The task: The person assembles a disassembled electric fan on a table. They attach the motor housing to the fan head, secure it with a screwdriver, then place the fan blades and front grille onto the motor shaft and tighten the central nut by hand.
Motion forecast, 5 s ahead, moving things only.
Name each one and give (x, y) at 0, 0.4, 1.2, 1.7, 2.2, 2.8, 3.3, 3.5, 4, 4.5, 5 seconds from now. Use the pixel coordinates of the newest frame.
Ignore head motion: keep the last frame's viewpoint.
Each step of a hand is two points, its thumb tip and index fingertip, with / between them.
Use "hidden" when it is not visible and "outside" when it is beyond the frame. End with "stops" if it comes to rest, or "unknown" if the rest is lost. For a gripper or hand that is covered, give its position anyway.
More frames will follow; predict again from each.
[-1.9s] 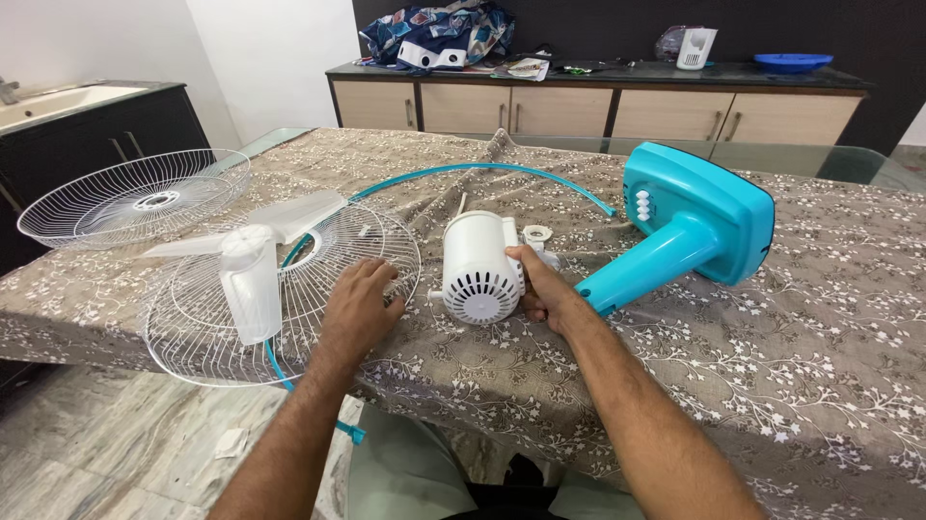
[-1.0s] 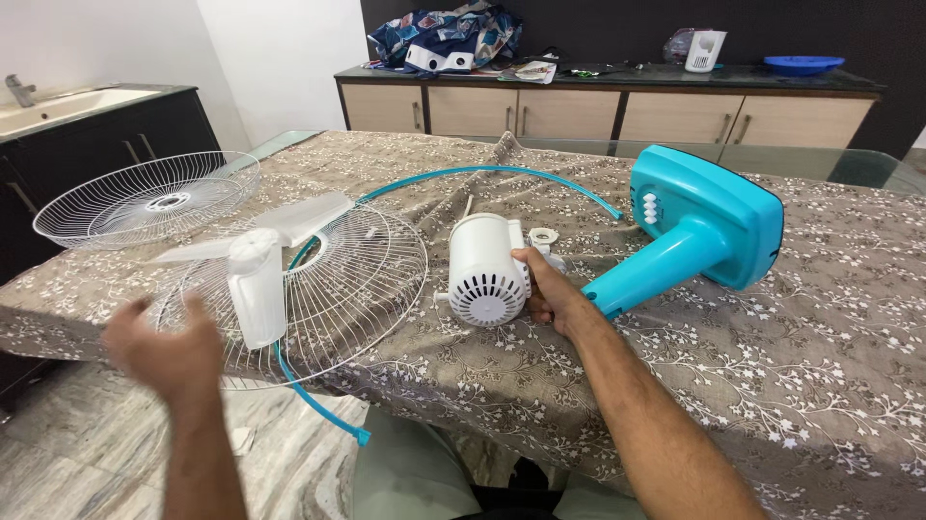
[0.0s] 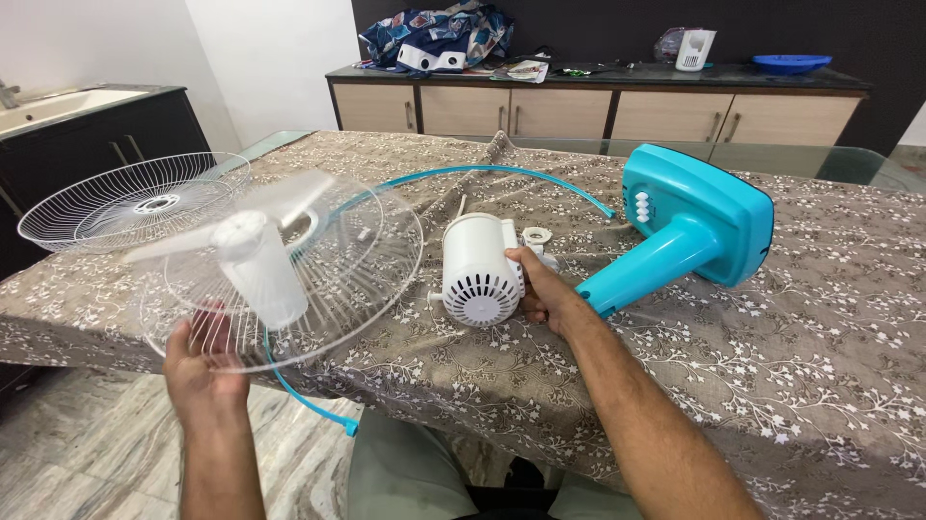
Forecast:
white wire rear fan grille: (284, 267) (303, 223) (315, 224) (316, 224) stops
white three-blade fan propeller: (246, 238) (280, 198) (293, 202) stops
yellow-handled screwdriver: hidden hidden hidden hidden hidden hidden hidden hidden (599, 253) (696, 268) (555, 238)
left hand: (181, 321)/(193, 313) (232, 252)/(235, 252) (250, 253)/(256, 259) (257, 246)/(252, 278) (357, 223)/(328, 215) (456, 241)/(461, 282) (450, 242)/(459, 283) (451, 242)/(460, 284) (452, 246)/(454, 294) (555, 259)/(536, 221) (524, 270)/(494, 217)
right hand: (511, 251)/(509, 284) (510, 253)/(509, 286) (512, 251)/(509, 286) (511, 251)/(512, 285) (511, 249)/(510, 285) (511, 251)/(509, 291) (510, 241)/(506, 290) (516, 238)/(510, 293) (569, 258)/(598, 279) (659, 265)/(695, 290) (543, 255)/(551, 238)

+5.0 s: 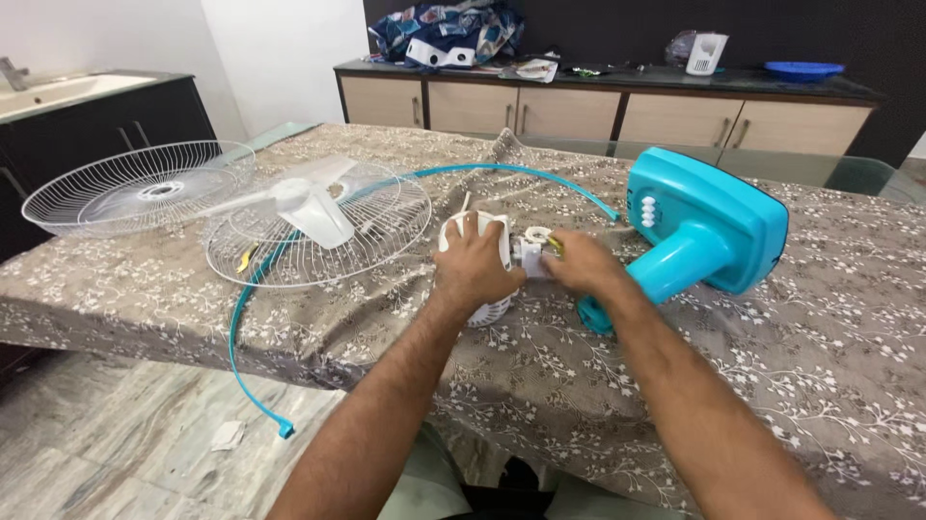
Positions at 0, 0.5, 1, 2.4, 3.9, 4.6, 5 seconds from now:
white fan motor housing: (479, 269) (477, 270) (468, 269) (457, 268) stops
turquoise fan base and stand: (692, 244) (692, 244) (692, 244) (675, 239) (651, 227) (651, 232) (648, 235)
yellow-handled screwdriver: (554, 243) (552, 245) (564, 245) (637, 258) (601, 261) stops
left hand: (521, 274)/(494, 220) (523, 289)/(517, 237) (530, 286)/(535, 242) (515, 277)/(511, 228) (504, 281)/(501, 218) (522, 285)/(523, 238) (508, 279)/(520, 232)
right hand: (542, 260)/(550, 243) (535, 252)/(558, 275) (545, 252)/(561, 271) (605, 230)/(603, 251) (561, 253)/(578, 253) (567, 252)/(571, 259) (565, 253)/(572, 263)

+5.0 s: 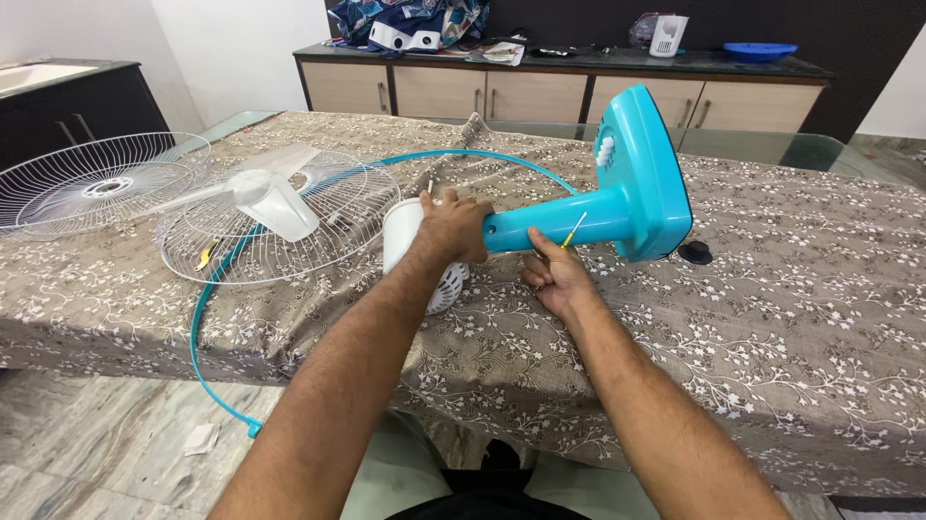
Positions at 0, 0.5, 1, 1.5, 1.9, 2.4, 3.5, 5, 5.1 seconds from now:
yellow-handled screwdriver: (569, 238) (566, 238) (565, 237) (555, 240) (549, 250) (543, 252) (741, 145) (497, 227) (489, 230)
left hand: (478, 258)/(489, 211) (473, 258)/(488, 212) (471, 254)/(488, 214) (467, 256)/(479, 221) (462, 253)/(476, 219) (459, 256)/(476, 222) (461, 256)/(477, 226) (465, 260)/(478, 221) (465, 259)/(474, 229)
right hand: (534, 230)/(541, 239) (531, 231)/(539, 237) (531, 231)/(539, 237) (526, 235)/(524, 245) (527, 262)/(537, 277) (527, 262)/(536, 280) (721, 143)/(720, 153) (487, 226)/(490, 214) (484, 227)/(489, 217)

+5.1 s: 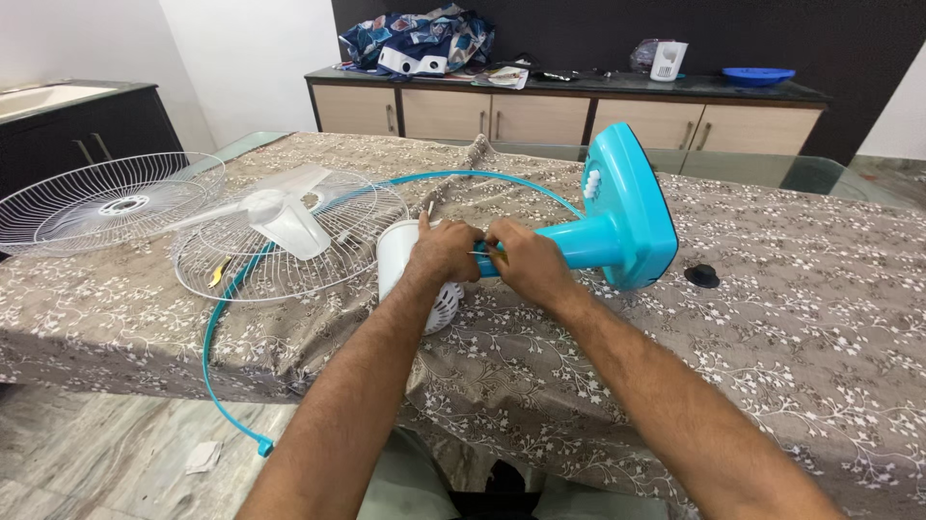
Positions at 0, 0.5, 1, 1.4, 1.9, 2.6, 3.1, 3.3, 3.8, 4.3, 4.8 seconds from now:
yellow-handled screwdriver: (493, 251) (486, 255) (488, 261) (489, 267) (490, 272) (488, 266) (508, 279) (514, 277) (534, 267) (542, 270) (515, 288)
right hand: (488, 248)/(493, 239) (488, 260)/(486, 247) (496, 268)/(485, 244) (496, 270)/(484, 250) (493, 274)/(485, 249) (489, 261)/(488, 242) (493, 276)/(533, 221) (499, 277)/(533, 229) (510, 260)/(550, 219) (521, 262)/(557, 222) (514, 294)/(518, 293)

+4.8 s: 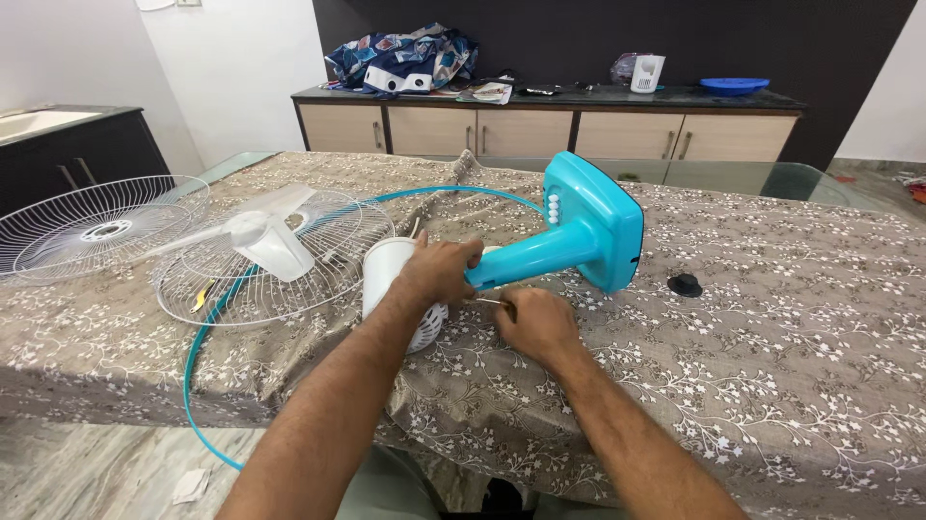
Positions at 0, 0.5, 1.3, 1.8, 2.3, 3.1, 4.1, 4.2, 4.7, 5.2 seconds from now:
white fan motor housing: (402, 293) (401, 292) (400, 293) (400, 287) (398, 291) (445, 231) (453, 244) (449, 249) (435, 270) (422, 267)
turquoise fan base and stand: (573, 241) (554, 203) (555, 217) (569, 226) (567, 241) (621, 243) (629, 246) (625, 245) (608, 246) (605, 248)
yellow-handled screwdriver: (502, 303) hidden hidden hidden (576, 324) hidden hidden hidden hidden hidden
left hand: (472, 299)/(472, 262) (462, 265)/(455, 236) (465, 276)/(459, 253) (380, 251)/(362, 262) (407, 291)/(363, 274) (456, 245)/(412, 202) (471, 272)/(410, 220) (464, 276)/(404, 226) (452, 268)/(400, 241) (295, 300)/(256, 306)
right hand: (502, 309)/(506, 307) (522, 316)/(529, 301) (538, 237)/(529, 240) (534, 244)/(518, 245) (498, 261)/(472, 267) (541, 238)/(513, 236) (549, 243)/(516, 242) (541, 244)/(511, 245) (518, 255)/(493, 264) (486, 274)/(466, 304)

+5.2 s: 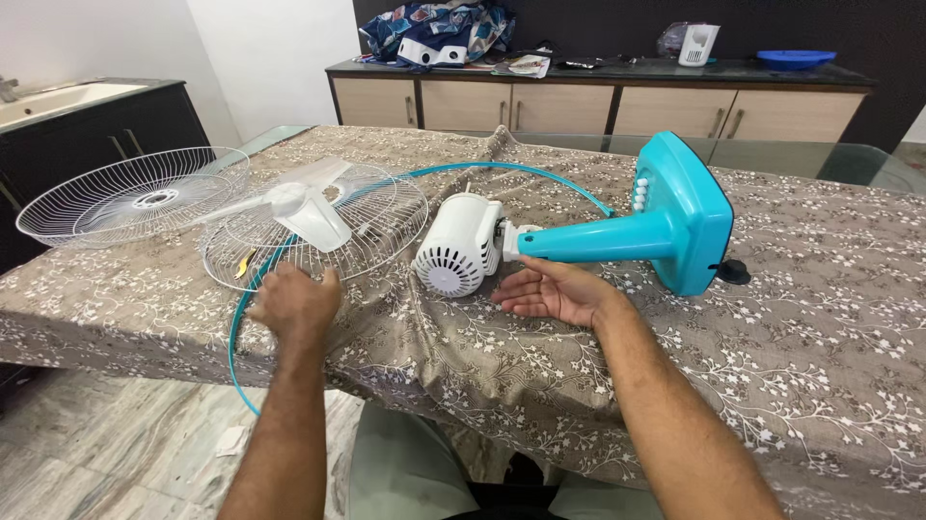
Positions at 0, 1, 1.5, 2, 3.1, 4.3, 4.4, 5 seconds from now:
left hand: (336, 273)/(299, 278) (411, 278)/(389, 260) (428, 271)/(395, 251) (418, 265)/(394, 248) stops

